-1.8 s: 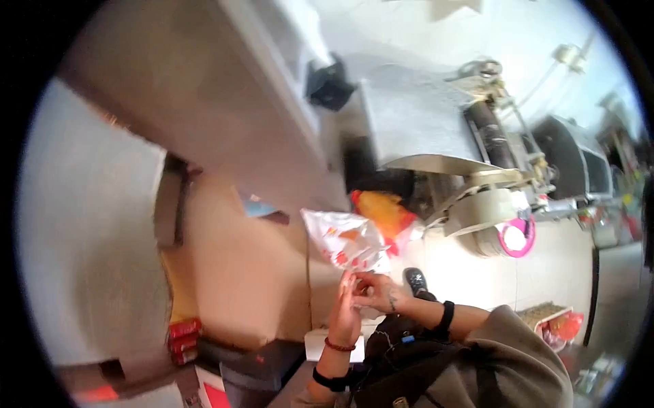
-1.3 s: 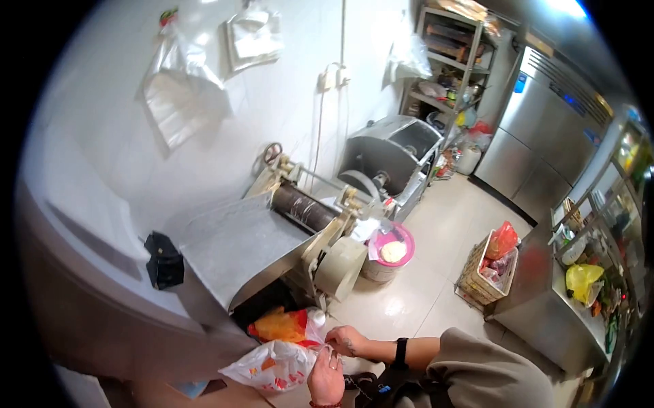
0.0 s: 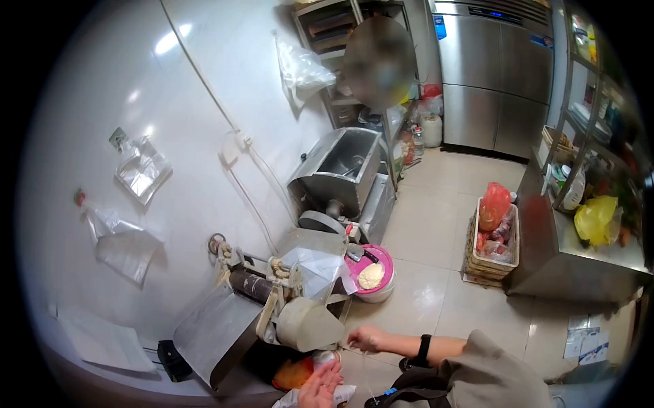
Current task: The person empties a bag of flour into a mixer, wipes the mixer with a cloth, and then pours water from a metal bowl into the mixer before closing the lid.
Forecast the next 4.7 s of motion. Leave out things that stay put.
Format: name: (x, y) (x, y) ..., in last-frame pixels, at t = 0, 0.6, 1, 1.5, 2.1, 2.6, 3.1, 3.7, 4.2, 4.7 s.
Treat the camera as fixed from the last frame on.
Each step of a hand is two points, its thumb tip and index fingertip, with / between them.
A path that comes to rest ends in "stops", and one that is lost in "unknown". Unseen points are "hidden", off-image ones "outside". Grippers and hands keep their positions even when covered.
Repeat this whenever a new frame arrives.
white printed flour sack: (307, 400) (307, 400) (307, 400) (302, 406) (307, 401) (296, 407) (309, 405) (300, 407) stops
thin white string: (353, 352) (324, 379) outside hidden hidden hidden hidden hidden hidden hidden
left hand: (314, 377)/(324, 366) (323, 379)/(327, 373) outside outside outside outside outside outside outside outside
right hand: (351, 346)/(349, 343) (336, 384)/(330, 383) outside (286, 403)/(285, 399) (280, 390)/(282, 388) (265, 399)/(259, 396) (275, 393)/(275, 391) outside/(270, 401) outside outside

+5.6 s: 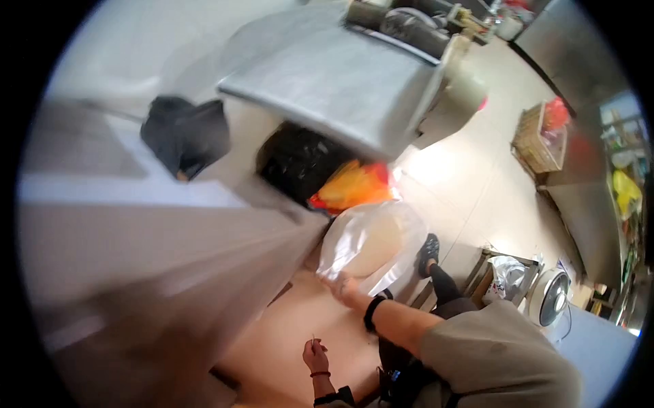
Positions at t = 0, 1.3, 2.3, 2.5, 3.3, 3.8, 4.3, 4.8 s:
white printed flour sack: (372, 245) (376, 247) (390, 255) (388, 257) (419, 223) (428, 219) (426, 220) (424, 222)
thin white string: (314, 340) (332, 342) (367, 313) hidden hidden hidden hidden hidden
left hand: (314, 340)/(320, 342) (334, 342)/(337, 343) (355, 309)/(361, 314) (319, 314)/(328, 315) (384, 263)/(395, 260) (387, 262)/(389, 264) unknown
right hand: (325, 280)/(330, 282) (355, 277)/(355, 277) (389, 282)/(391, 275) (380, 292)/(376, 285) (456, 248)/(452, 253) (488, 232)/(485, 230) unknown

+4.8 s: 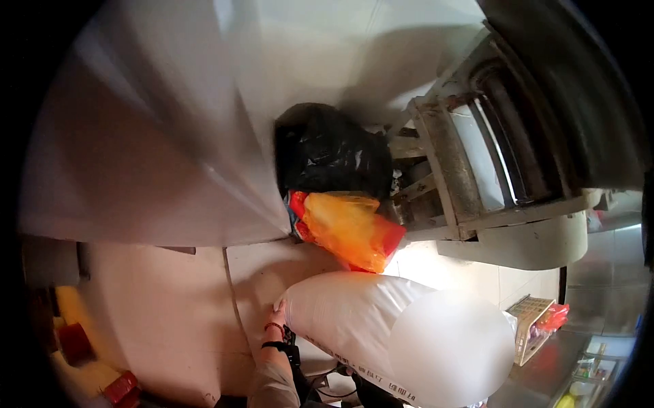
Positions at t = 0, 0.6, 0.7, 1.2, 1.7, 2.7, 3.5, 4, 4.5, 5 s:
white printed flour sack: (388, 333) (425, 325) (429, 324) (460, 320) (530, 315) hidden (631, 167) (625, 171) (627, 181) (639, 178)
left hand: (284, 298)/(273, 305) (306, 318)/(297, 319) (311, 316)/(304, 317) (357, 313)/(347, 314) (496, 292)/(484, 289) unknown
right hand: outside (486, 388)/(485, 386) (486, 383)/(484, 378) (511, 362)/(510, 357) (550, 337)/(547, 333) unknown

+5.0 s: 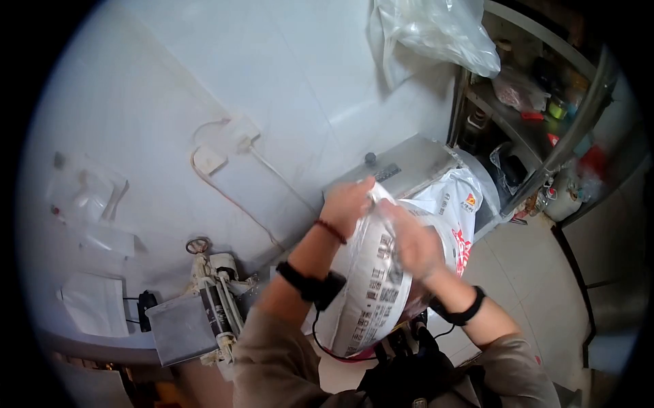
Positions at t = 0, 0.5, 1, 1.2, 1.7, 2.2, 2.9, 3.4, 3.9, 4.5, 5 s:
white printed flour sack: (393, 260) (390, 273) (396, 278) (400, 270) (382, 246) (375, 254) (348, 272) (348, 272) (429, 229) (422, 222) (383, 259)
left hand: (372, 182)/(370, 193) (380, 182)/(374, 192) (378, 184)/(372, 194) (378, 187)/(375, 194) (304, 185)/(311, 192) (357, 173)/(359, 175) (346, 350)/(353, 350) (346, 347)/(354, 357) (385, 281)/(392, 288) (364, 251)/(373, 261) (265, 277)/(280, 283)
right hand: (399, 241)/(386, 228) (365, 348)/(352, 343) (428, 331)/(423, 328) (456, 290)/(442, 295) (435, 251)/(435, 265) (405, 198)/(412, 192) (346, 175)/(354, 174) (364, 192)/(376, 191) (501, 174)/(513, 175) (530, 161)/(542, 168) (585, 213)/(592, 224)

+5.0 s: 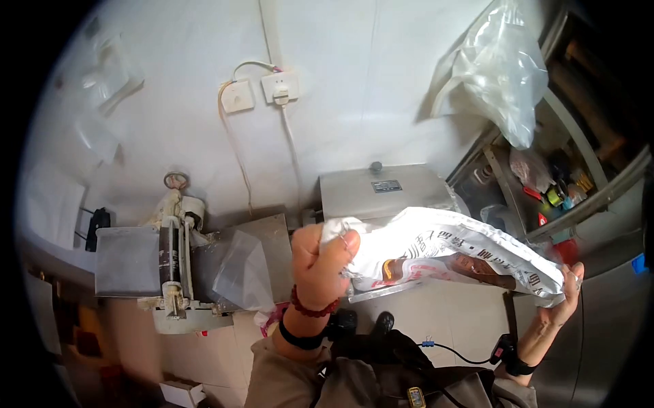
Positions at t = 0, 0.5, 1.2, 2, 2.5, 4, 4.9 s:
white printed flour sack: (439, 253) (522, 295) (533, 340) (477, 322) (446, 312) (420, 289) (426, 285)
left hand: (344, 231)/(351, 244) (346, 224)/(338, 206) (355, 350)/(351, 334) (314, 299)/(306, 260) (320, 328)/(324, 313) (335, 303)/(341, 295) (356, 323)/(356, 326)
right hand: (570, 271)/(572, 280) (597, 281)/(605, 258) (614, 254)/(613, 246) (584, 282)/(596, 242) (545, 292)/(543, 286) (489, 305)/(494, 279) (491, 274)/(493, 260)

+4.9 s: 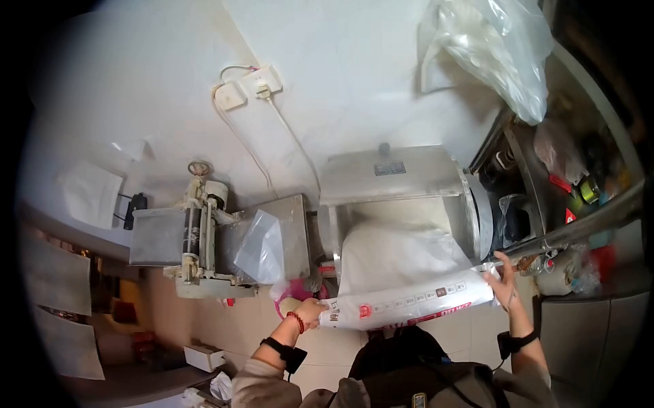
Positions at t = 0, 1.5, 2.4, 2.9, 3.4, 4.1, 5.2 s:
white printed flour sack: (404, 280) (399, 260) (408, 227) (403, 228) (408, 264) (404, 258) (430, 230)
left hand: (328, 307)/(330, 310) (353, 281)/(353, 262) (365, 216)/(375, 207) (357, 224)/(366, 214) (358, 276)/(370, 263) (357, 273)/(365, 264) (376, 226)/(400, 213)
right hand: (485, 280)/(492, 264) (448, 271)/(433, 263) (475, 233)/(461, 216) (471, 236)/(459, 221) (464, 286)/(454, 270) (444, 267)/(445, 242) (473, 249)/(459, 226)

